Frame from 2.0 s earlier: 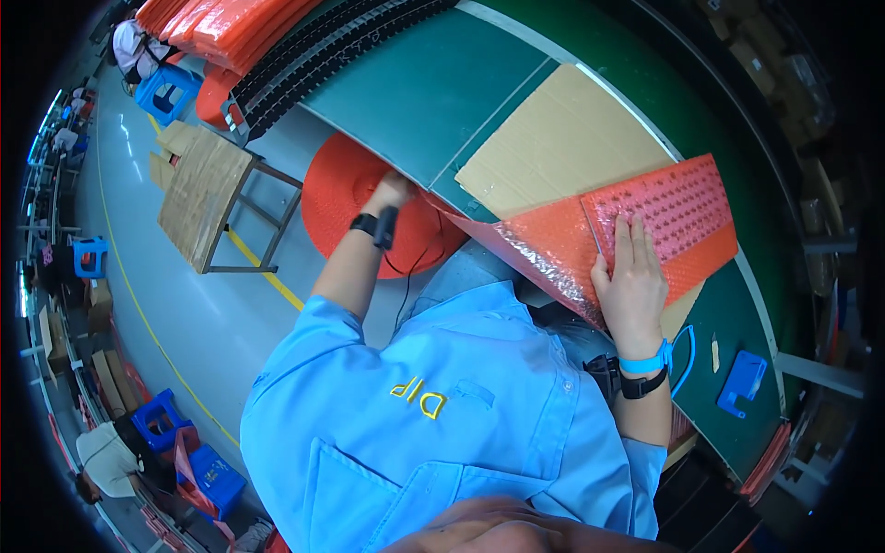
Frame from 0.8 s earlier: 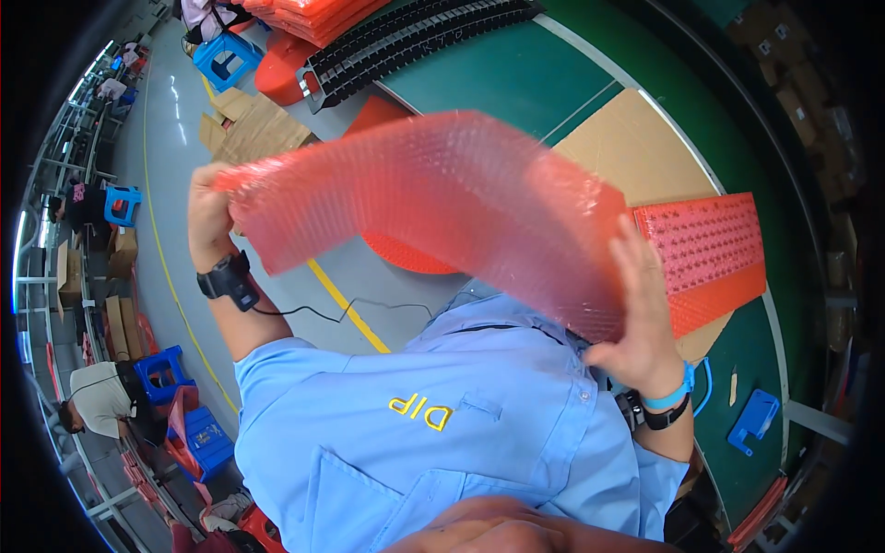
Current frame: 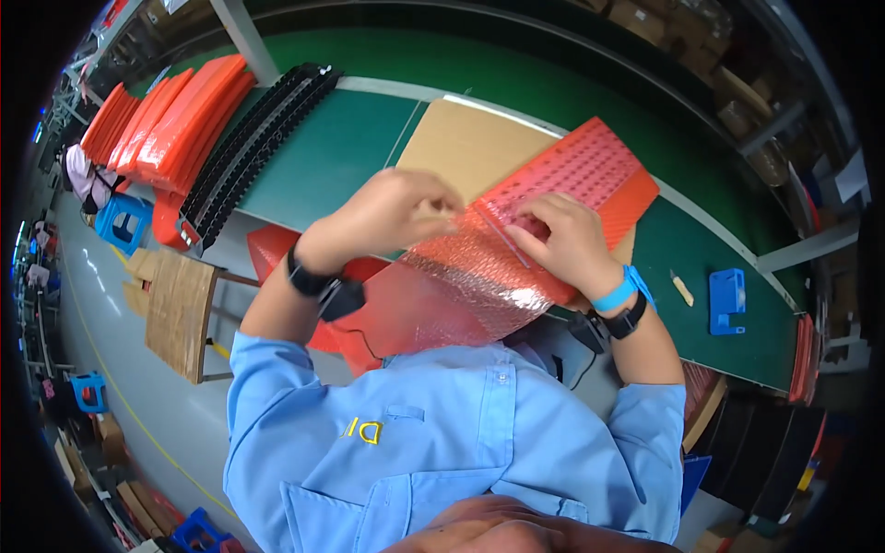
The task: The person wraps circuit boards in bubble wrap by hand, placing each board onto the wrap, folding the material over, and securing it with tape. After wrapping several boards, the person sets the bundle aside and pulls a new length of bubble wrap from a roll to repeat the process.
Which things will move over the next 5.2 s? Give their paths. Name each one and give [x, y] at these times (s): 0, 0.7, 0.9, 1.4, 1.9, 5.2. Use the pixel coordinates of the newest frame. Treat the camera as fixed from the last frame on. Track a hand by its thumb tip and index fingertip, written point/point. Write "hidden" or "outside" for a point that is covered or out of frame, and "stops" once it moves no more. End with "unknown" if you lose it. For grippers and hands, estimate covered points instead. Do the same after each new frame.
long red bubble wrap strip: [442, 283] [479, 284] [480, 286] [482, 289] [490, 289] hidden
left hand: [451, 231]/[461, 203] [482, 247]/[467, 196] [486, 249]/[468, 200] [483, 246]/[487, 206] [479, 244]/[487, 211] unknown
right hand: [511, 257]/[506, 214] [515, 252]/[524, 222] [515, 255]/[523, 225] [514, 247]/[522, 218] [631, 178]/[631, 196] [619, 213]/[624, 221]

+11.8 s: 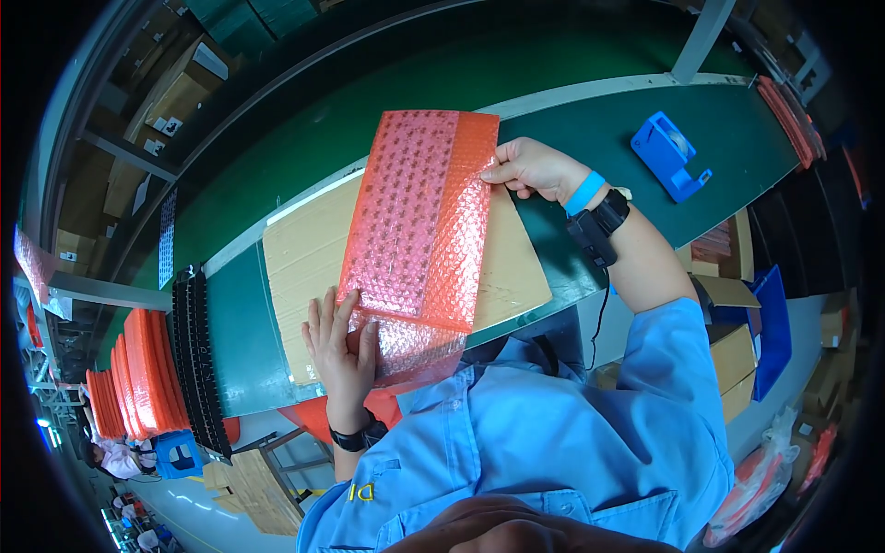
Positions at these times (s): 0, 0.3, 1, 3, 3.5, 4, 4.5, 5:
long red bubble wrap strip: hidden hidden [415, 352] hidden [414, 350] [404, 351] [384, 361] [384, 361]
white keyboard circuit board: [167, 241] [167, 241] [167, 241] [167, 241] [167, 241] [167, 241] [236, 166] [255, 135]
right hand: [479, 175]/[481, 177] [477, 172]/[485, 174] [479, 177]/[491, 178] [475, 179]/[490, 181] [473, 178]/[475, 180] [478, 169]/[499, 180] [491, 146]/[500, 119] [496, 132]/[500, 117]

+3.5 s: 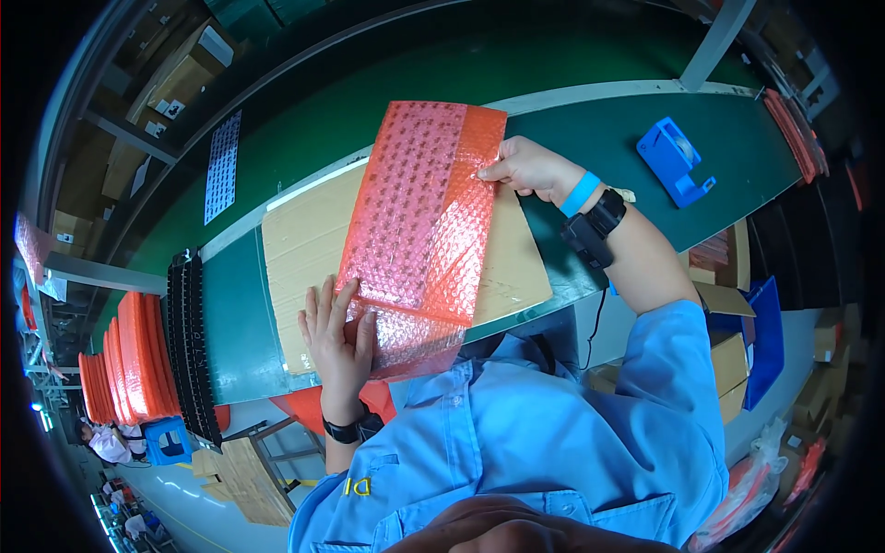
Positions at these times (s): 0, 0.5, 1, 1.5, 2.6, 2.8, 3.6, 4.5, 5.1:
bundle of boards in red bubble wrap: [423, 207] [430, 211] [428, 207] [427, 212] [454, 235] [454, 235] [430, 179] [433, 290] [443, 288]
long red bubble wrap strip: [412, 343] [402, 343] [382, 352] [382, 352] [382, 352] [382, 352] [378, 369] [351, 383] [366, 380]
white keyboard circuit board: [223, 166] [223, 166] [240, 149] [262, 118] [392, 210] [391, 210] [360, 222] [389, 380] [375, 386]
left hand: [369, 315]/[353, 282] [369, 316]/[353, 284] [266, 184]/[224, 182] [242, 164]/[250, 175] [368, 290]/[343, 267] [365, 288]/[341, 268] [351, 314]/[333, 297] [313, 372]/[300, 363] [330, 379]/[313, 366]
right hand: [477, 172]/[479, 175] [483, 163]/[503, 176] [497, 141]/[508, 115] [503, 127]/[508, 113] [447, 108]/[454, 97] [440, 105]/[449, 97] [444, 73]/[429, 37] [532, 270]/[536, 228] [536, 269]/[534, 237]

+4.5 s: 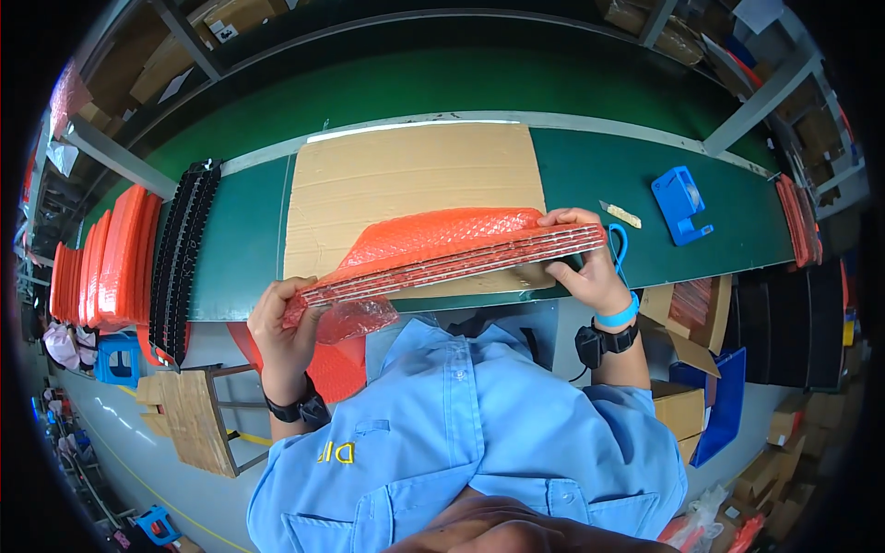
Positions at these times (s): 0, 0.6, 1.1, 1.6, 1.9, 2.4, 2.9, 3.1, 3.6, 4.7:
bundle of boards in red bubble wrap: [449, 256] [451, 260] [447, 258] [540, 90] [556, 25] [496, 153] [496, 129] [496, 113] [496, 117] [489, 128]
long red bubble wrap strip: [353, 318] [362, 323] [365, 321] [403, 236] [451, 217] [437, 274] [420, 274] [421, 267] [430, 271] [436, 255]
white keyboard circuit board: [456, 270] [430, 289] [425, 290] [546, 94] [537, 21] hidden hidden hidden hidden hidden
small knife with cream handle: [621, 214] [621, 214] [621, 214] [621, 214] [621, 214] [621, 214] [621, 214] [621, 214] [621, 214] [625, 195]
left hand: [316, 298]/[308, 284] [332, 309]/[323, 289] [332, 305]/[321, 285] [372, 312]/[373, 295] [374, 312]/[380, 307] [378, 337]/[379, 327] [345, 379]/[351, 373] [315, 322]/[310, 314] [411, 243]/[426, 211] [400, 255]/[416, 197]
right hand: [547, 256]/[561, 220] [549, 259]/[555, 231] [553, 261]/[555, 228] [674, 81]/[664, 32] [578, 14]/outside [447, 217]/[450, 177] [441, 183]/[449, 143] [445, 169]/[449, 134] [443, 173]/[450, 144] [631, 204]/[631, 197]

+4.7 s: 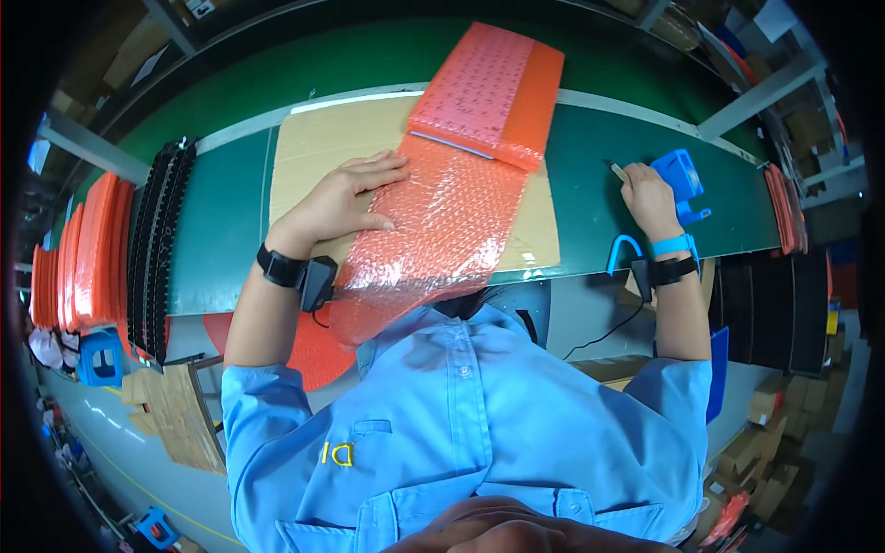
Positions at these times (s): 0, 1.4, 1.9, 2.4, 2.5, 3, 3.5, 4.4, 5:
bundle of boards in red bubble wrap: [491, 94] [491, 94] [491, 94] [482, 109] [490, 126] [478, 173] [501, 163] [507, 166] [482, 163]
long red bubble wrap strip: [431, 232] [429, 239] [410, 261] [314, 348] [307, 333] [444, 294] stops
small knife with cream handle: [619, 171] [589, 195] [645, 208] stops
piece of clear tape: hidden hidden hidden hidden hidden hidden hidden [693, 230] [450, 202]
left hand: [392, 233]/[407, 171] [392, 231]/[385, 153] [388, 220]/[394, 217] [274, 344]/[268, 348] [255, 336]/[255, 345] [453, 277]/[451, 253] [430, 255]/[433, 232] [429, 251]/[430, 228] [429, 241]/[443, 209]
right hand: [625, 180]/[625, 174] [599, 224]/[594, 214] [433, 209]/[426, 183] [440, 231]/[437, 212] [445, 260]/[443, 243] [463, 205]/[474, 193] [713, 171]/[716, 180] [695, 232]/[695, 245] [465, 220]/[490, 189]

